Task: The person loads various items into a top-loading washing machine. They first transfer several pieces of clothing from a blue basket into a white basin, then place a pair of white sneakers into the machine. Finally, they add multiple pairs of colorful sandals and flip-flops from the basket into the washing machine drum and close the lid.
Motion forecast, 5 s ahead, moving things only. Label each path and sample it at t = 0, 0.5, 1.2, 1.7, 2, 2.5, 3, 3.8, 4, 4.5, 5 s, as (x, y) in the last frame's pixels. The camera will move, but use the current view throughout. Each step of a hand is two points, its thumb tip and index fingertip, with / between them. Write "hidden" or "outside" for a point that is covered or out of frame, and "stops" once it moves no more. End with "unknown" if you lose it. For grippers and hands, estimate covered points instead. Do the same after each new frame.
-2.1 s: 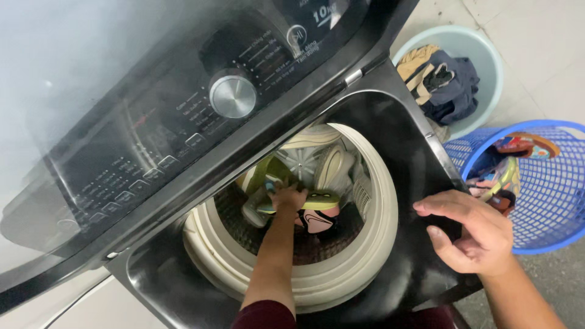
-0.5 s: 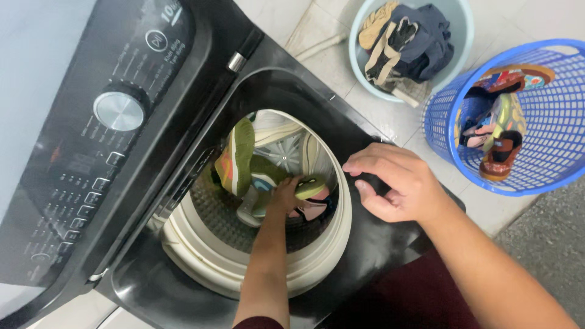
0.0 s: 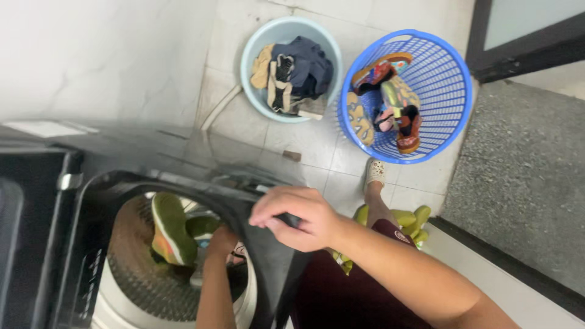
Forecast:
pink and blue sneaker with yellow sole: (391, 106) (391, 106) (380, 93) (416, 89) (482, 73) (458, 42) (278, 137) (249, 130) (244, 137) (245, 141) (237, 150)
gray sneaker with tan patterned sole: (359, 119) (359, 119) (350, 118) (357, 104) (393, 68) (304, 202) (184, 270) (216, 170) (221, 176) (225, 176) (192, 189)
left hand: (242, 230)/(236, 230) (253, 152)/(244, 148) (355, 118)/(332, 121) (366, 110)/(334, 105) (399, 91)/(361, 69) (320, 205)/(244, 217) (179, 273)/(173, 277) (212, 164)/(203, 174) (213, 163)/(201, 178) (212, 158)/(200, 174) (198, 206)/(205, 200)
right hand: (271, 216)/(262, 215) (418, 159)/(421, 151) (370, 98)/(387, 79) (426, 98)/(443, 75) (503, 86)/(528, 65) (529, 38)/(498, 19) (340, 137)/(318, 112) (292, 149)/(285, 116) (281, 148)/(278, 117) (280, 155)/(280, 122) (275, 167)/(279, 114)

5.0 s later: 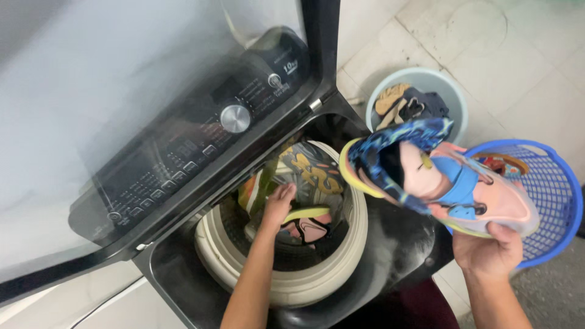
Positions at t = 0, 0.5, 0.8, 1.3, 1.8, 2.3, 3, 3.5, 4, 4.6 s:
pink and blue sneaker with yellow sole: (439, 180) (305, 247) (292, 206) (327, 198) (327, 197) (297, 193) stops
gray sneaker with tan patterned sole: (488, 198) (488, 198) (488, 198) (488, 198) (488, 198) (488, 198) (488, 198) (488, 198) (474, 182) (514, 175)
brown floral sneaker with orange sole: (501, 164) (501, 164) (501, 164) (501, 164) (501, 164) (501, 164) (501, 164) (501, 164) (501, 164) (477, 150)
brown floral sneaker with orange sole: (469, 221) (469, 221) (469, 221) (469, 221) (469, 221) (469, 221) (469, 221) (469, 221) (469, 221) (466, 178)
left hand: (292, 187)/(293, 185) (278, 241)/(300, 243) (290, 214)/(290, 211) (337, 213)/(322, 199) (338, 211)/(319, 194) (321, 197)/(302, 185) (508, 185)/(509, 178) (448, 179)/(446, 171) (437, 198)/(434, 177) (445, 173)/(434, 168)
right hand: (489, 220)/(506, 178) (319, 210)/(299, 177) (363, 206)/(354, 186) (412, 237)/(403, 225) (415, 233)/(407, 222) (429, 235)/(427, 231) (493, 233)/(491, 236) (481, 200)/(468, 205) (477, 192)/(476, 202) (498, 187)/(521, 184)

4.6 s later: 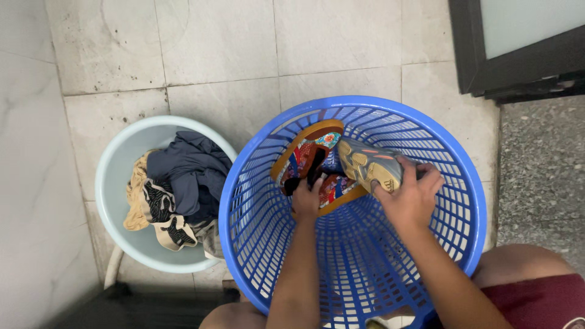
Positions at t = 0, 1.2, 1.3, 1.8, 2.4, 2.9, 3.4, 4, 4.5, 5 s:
gray sneaker with tan patterned sole: (373, 167) hidden hidden outside outside outside outside outside stops
brown floral sneaker with orange sole: (306, 155) hidden hidden hidden outside outside outside hidden hidden hidden
brown floral sneaker with orange sole: (336, 192) hidden hidden outside outside outside outside outside hidden outside

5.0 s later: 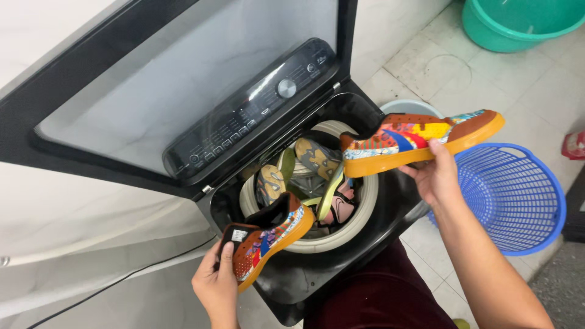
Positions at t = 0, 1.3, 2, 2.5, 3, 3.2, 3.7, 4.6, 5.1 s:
brown floral sneaker with orange sole: (419, 142) (569, 76) (370, 146) (303, 138) (312, 128) (313, 127) (318, 128) (308, 139) (308, 139)
brown floral sneaker with orange sole: (267, 238) (311, 210) (271, 257) (242, 276) (244, 266) (246, 266) (246, 266) (260, 249) (314, 182)
left hand: (230, 244)/(225, 237) (282, 220)/(277, 214) (244, 284)/(236, 280) (214, 312)/(212, 300) (218, 294)/(221, 285) (220, 292)/(223, 283) (220, 294)/(224, 285) (231, 279)/(227, 268) (288, 206)/(283, 198)
right hand: (434, 142)/(422, 132) (500, 102)/(451, 105) (346, 156)/(330, 172) (318, 132)/(306, 141) (325, 134)/(307, 139) (343, 135)/(323, 138) (322, 136)/(320, 139) (317, 147)/(320, 152) (326, 196)/(315, 181)

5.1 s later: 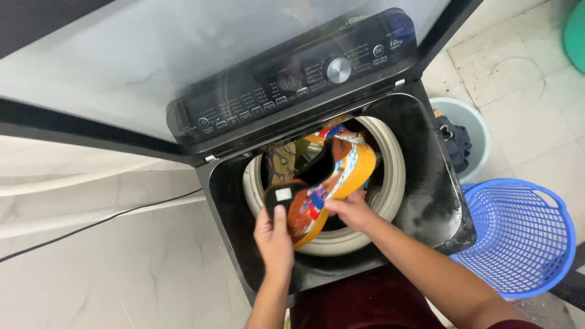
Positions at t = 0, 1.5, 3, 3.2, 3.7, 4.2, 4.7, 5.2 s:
brown floral sneaker with orange sole: (336, 135) (336, 135) (336, 135) (319, 132) (336, 129) (346, 130) (348, 132) (336, 138)
brown floral sneaker with orange sole: (320, 187) (319, 176) (302, 206) (306, 196) (312, 200) (317, 197) (317, 201) (304, 206)
left hand: (280, 207)/(280, 194) (299, 170)/(292, 166) (246, 216)/(239, 208) (296, 200)/(293, 185) (308, 215)/(309, 188) (314, 216)/(314, 184) (309, 205)/(317, 190) (306, 199)/(303, 181)
right hand: (327, 205)/(323, 182) (325, 173)/(317, 166) (301, 189)/(302, 169) (336, 158)/(338, 125) (346, 135)/(353, 116) (354, 132)/(369, 120) (341, 159)/(353, 136) (365, 158)/(360, 151)

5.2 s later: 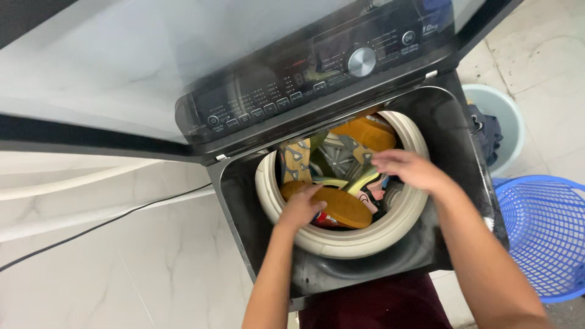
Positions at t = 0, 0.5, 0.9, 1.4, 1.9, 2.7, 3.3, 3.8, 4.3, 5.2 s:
black glass washing machine lid: (238, 50) (265, 46) (332, 134) (338, 188) (333, 189) (347, 198) stops
left hand: (322, 203)/(320, 185) (20, 159)/(19, 105) (64, 322)/(81, 252) (242, 289)/(223, 268) (242, 284)/(223, 271) (242, 122)/(203, 100) (261, 163)/(231, 144) stops
right hand: (386, 163)/(380, 155) outside outside (466, 225)/(508, 187) (448, 227)/(489, 190) (356, 171)/(355, 135) (284, 121)/(294, 85) (284, 122)/(297, 87) (288, 124)/(295, 87) (288, 122)/(296, 87)

